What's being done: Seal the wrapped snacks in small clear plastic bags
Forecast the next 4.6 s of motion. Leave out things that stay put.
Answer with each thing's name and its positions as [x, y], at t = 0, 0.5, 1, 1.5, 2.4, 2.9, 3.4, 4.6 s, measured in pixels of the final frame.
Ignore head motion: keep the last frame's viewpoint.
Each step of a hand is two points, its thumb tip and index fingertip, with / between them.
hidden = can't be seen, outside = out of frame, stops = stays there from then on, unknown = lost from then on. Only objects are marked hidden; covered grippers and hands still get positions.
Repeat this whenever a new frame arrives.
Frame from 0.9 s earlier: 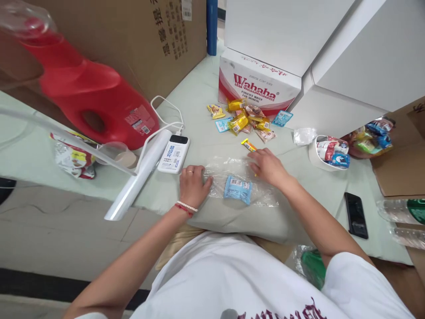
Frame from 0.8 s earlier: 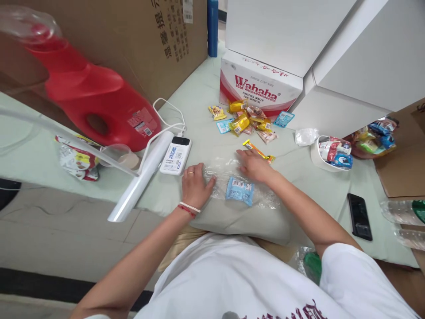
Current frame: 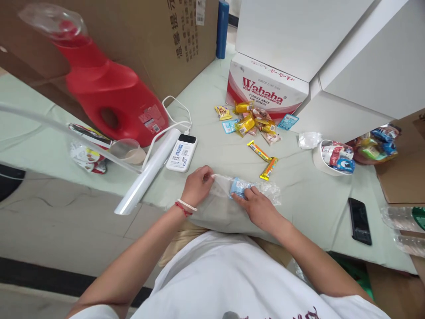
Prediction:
light blue snack packet: [240, 188] [253, 196] [259, 186] [263, 200] [270, 198] [295, 187] [339, 151] [345, 152]
clear plastic bag: [244, 189] [254, 193] [260, 186] [262, 199] [270, 193] [295, 186] [339, 151] [345, 151]
left hand: [215, 177]/[215, 179] [248, 188]/[253, 189] [255, 190]/[252, 185] [261, 214]/[269, 188] [269, 193]/[265, 195] [267, 192]/[261, 193] [221, 197]/[215, 197] [195, 194]/[200, 194]
right hand: [248, 203]/[232, 195] [258, 199]/[254, 192] [265, 192]/[261, 192] [273, 198]/[268, 190] [281, 204]/[270, 192] [307, 195]/[308, 184] [349, 153]/[346, 154] [307, 134]/[309, 135]

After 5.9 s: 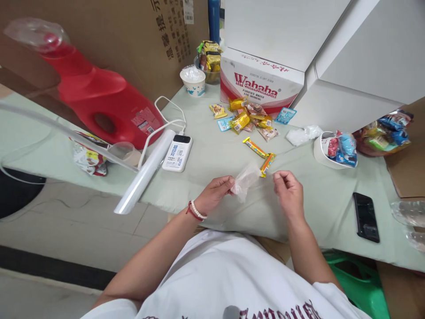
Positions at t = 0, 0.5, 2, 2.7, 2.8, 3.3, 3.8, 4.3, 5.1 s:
clear plastic bag: [246, 180] [243, 183] [227, 179] [234, 172] [234, 172] [235, 191] [240, 190] stops
reddish-brown snack packet: [254, 109] [254, 109] [254, 109] [254, 109] [254, 109] [254, 109] [254, 109] [253, 140] [237, 188]
left hand: [237, 179]/[233, 191] [221, 180]/[217, 193] [221, 164]/[230, 172] [207, 155]/[216, 161] [208, 155]/[217, 161] [215, 169]/[204, 153] [216, 195]/[223, 182] [218, 196]/[221, 177] [204, 211]/[209, 213]
right hand: [270, 176]/[269, 177] [277, 177]/[278, 180] [258, 173]/[257, 170] [271, 170]/[271, 166] [267, 171]/[263, 163] [266, 183]/[268, 172] [273, 131]/[274, 124] [258, 137]/[257, 142] [270, 221]/[264, 219]

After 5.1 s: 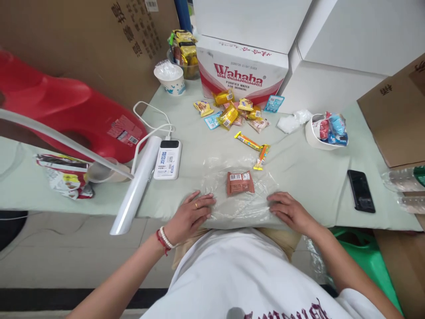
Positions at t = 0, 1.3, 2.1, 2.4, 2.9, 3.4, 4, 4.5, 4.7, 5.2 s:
clear plastic bag: [239, 191] [231, 186] [227, 191] [233, 191] [243, 187] [247, 189] [343, 159] [342, 131] [342, 131] [354, 131]
reddish-brown snack packet: [240, 183] [240, 183] [231, 191] [232, 191] [242, 189] [248, 189] [344, 160] [343, 132] [343, 132] [354, 131]
white bowl of snacks: [325, 133] [325, 133] [325, 133] [325, 133] [325, 133] [325, 133] [325, 133] [325, 133] [325, 133] [316, 129]
left hand: [207, 215]/[212, 216] [190, 176]/[191, 169] [191, 189]/[199, 187] [216, 190]/[210, 184] [240, 189]/[243, 194] [241, 189]/[234, 182] [228, 199]/[234, 189] [203, 204]/[210, 196] [204, 204]/[211, 199] [204, 204]/[212, 199]
right hand: [273, 212]/[268, 212] [247, 159]/[246, 151] [246, 200]/[228, 197] [246, 200]/[230, 198] [247, 202]/[238, 201] [258, 189]/[252, 186] [345, 163]/[349, 157] [343, 122]/[344, 121] [345, 123]/[344, 126] [307, 138]/[319, 119]

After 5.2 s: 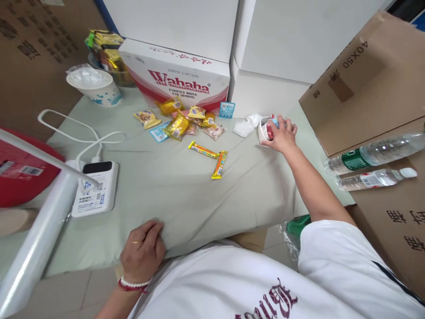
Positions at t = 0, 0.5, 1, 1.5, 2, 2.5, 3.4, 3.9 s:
clear plastic bag: [298, 130] [306, 129] stops
reddish-brown snack packet: [297, 131] [306, 130] stops
white bowl of snacks: [268, 131] [287, 131] [290, 133] stops
clear plastic bag: hidden hidden [254, 124] [251, 148] [197, 191] [193, 195] [218, 187] [228, 187]
folded plastic bag: hidden hidden [253, 122] [247, 146] [227, 174] [227, 149] stops
left hand: [155, 232]/[163, 224] [156, 236]/[165, 224] [156, 235]/[165, 226] [166, 224]/[175, 225] [189, 188]/[189, 193] [181, 194]/[184, 198] [203, 196]/[204, 193] [213, 199]/[213, 195]
right hand: [263, 140]/[270, 121] [282, 141]/[285, 126] [261, 125]/[257, 122] [255, 146]/[259, 151] [237, 172]/[241, 174] [192, 209]/[193, 204] [221, 183]/[226, 188] [233, 179]/[234, 181]

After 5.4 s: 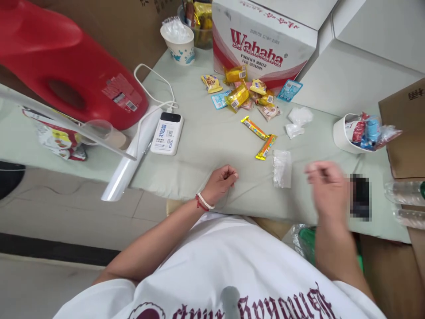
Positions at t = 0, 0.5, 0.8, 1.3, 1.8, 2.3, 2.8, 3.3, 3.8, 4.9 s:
clear plastic bag: [282, 168] [290, 170] [274, 171] [254, 170] [237, 178] [233, 191] [223, 188] [233, 180] [242, 183] [240, 187]
left hand: [241, 176]/[237, 178] [249, 175]/[245, 178] [271, 180]/[265, 181] [243, 159]/[247, 161] [226, 161]/[220, 167] [217, 189]/[221, 192] [200, 184]/[204, 179] [210, 195]/[217, 187] [221, 187]/[229, 190] [245, 150]/[245, 154]
right hand: [292, 172]/[293, 170] [290, 173]/[294, 174] [279, 174]/[281, 176] [269, 175]/[276, 167] [257, 163]/[258, 163] [246, 179]/[244, 167] [250, 161]/[252, 162] [272, 157]/[272, 159] [262, 157]/[261, 166] [256, 157]/[252, 159]

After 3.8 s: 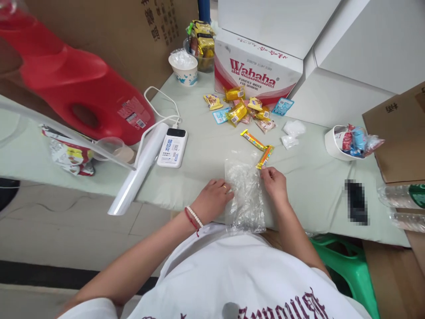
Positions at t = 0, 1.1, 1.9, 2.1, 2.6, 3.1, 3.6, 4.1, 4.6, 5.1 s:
clear plastic bag: [244, 192] [242, 196] [244, 195] [246, 192] [242, 188] [236, 186] stops
pale pink snack packet: [266, 125] [266, 125] [266, 125] [266, 125] [266, 125] [266, 125] [273, 128] [235, 186] stops
left hand: [224, 197]/[232, 200] [245, 161]/[246, 164] [251, 155]/[243, 160] [236, 165]/[231, 167] [223, 166]/[225, 158] [212, 194]/[217, 178] [214, 194]/[217, 178] [213, 196]/[217, 179] [202, 200]/[206, 181] [203, 194]/[211, 180]
right hand: [262, 167]/[261, 175] [256, 167]/[252, 169] [252, 156]/[253, 158] [267, 157]/[269, 160] [272, 156]/[273, 158] [283, 145]/[281, 148] [281, 126]/[281, 122] [246, 186]/[249, 185] [251, 179]/[243, 172] [279, 161]/[272, 154]

